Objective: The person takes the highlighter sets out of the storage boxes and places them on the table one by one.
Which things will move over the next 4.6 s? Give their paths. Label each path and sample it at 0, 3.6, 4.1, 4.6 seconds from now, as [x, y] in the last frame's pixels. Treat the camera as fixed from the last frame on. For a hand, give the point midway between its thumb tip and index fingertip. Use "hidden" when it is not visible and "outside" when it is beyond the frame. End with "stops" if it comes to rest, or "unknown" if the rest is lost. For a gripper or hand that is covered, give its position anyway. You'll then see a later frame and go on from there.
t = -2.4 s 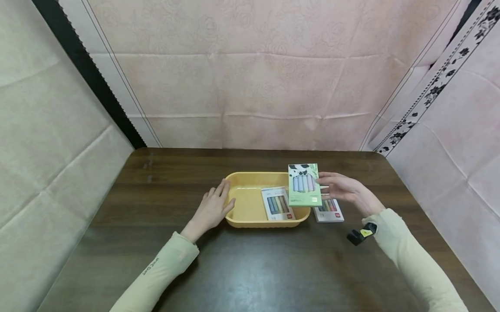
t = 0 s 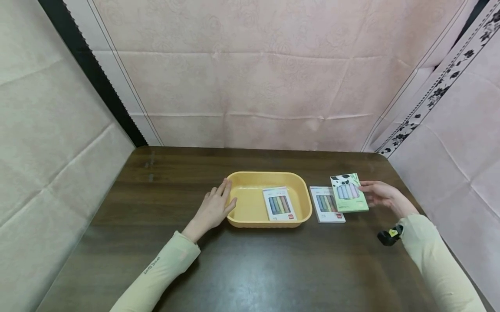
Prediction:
green panda highlighter box: [349, 193] [351, 205] stops

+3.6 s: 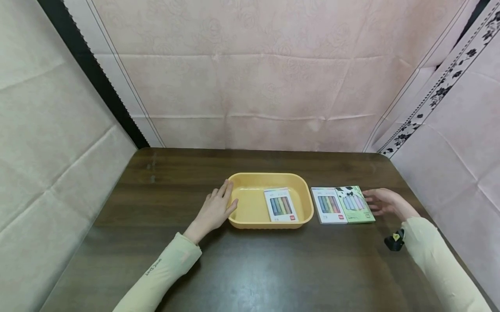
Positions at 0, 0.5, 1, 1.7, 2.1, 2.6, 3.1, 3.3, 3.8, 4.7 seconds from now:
right hand: [362, 193] [362, 193] [363, 189] [353, 182] [342, 180] [330, 180] [319, 180] [317, 180] [310, 178] [298, 180]

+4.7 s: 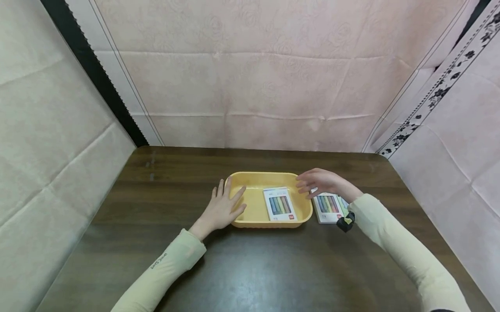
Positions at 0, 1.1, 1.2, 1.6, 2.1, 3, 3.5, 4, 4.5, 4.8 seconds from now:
right hand: [297, 179] [282, 181] [281, 182] stops

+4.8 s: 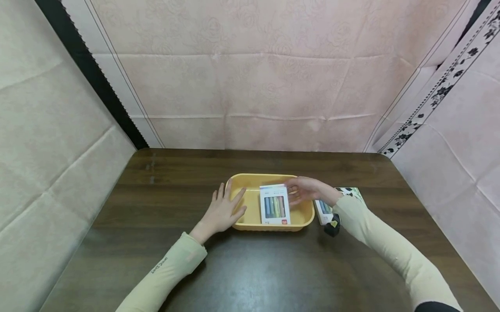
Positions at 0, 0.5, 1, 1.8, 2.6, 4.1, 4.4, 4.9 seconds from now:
white highlighter box: [274, 205] [274, 205] [273, 204] [274, 202] [279, 199] [297, 194] [302, 194] [311, 193]
right hand: [280, 187] [280, 190] [280, 192] [280, 190] [285, 185] [303, 181] [307, 182] [317, 181]

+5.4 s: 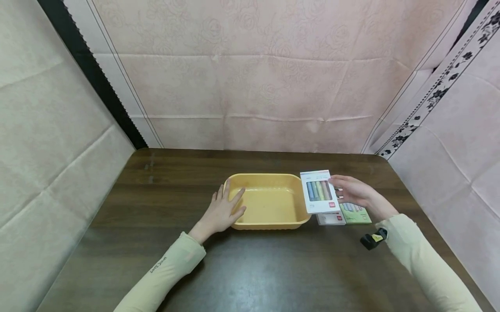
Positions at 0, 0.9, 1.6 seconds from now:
white highlighter box: [320, 192] [338, 196] [357, 200]
right hand: [325, 180] [344, 186] [365, 188]

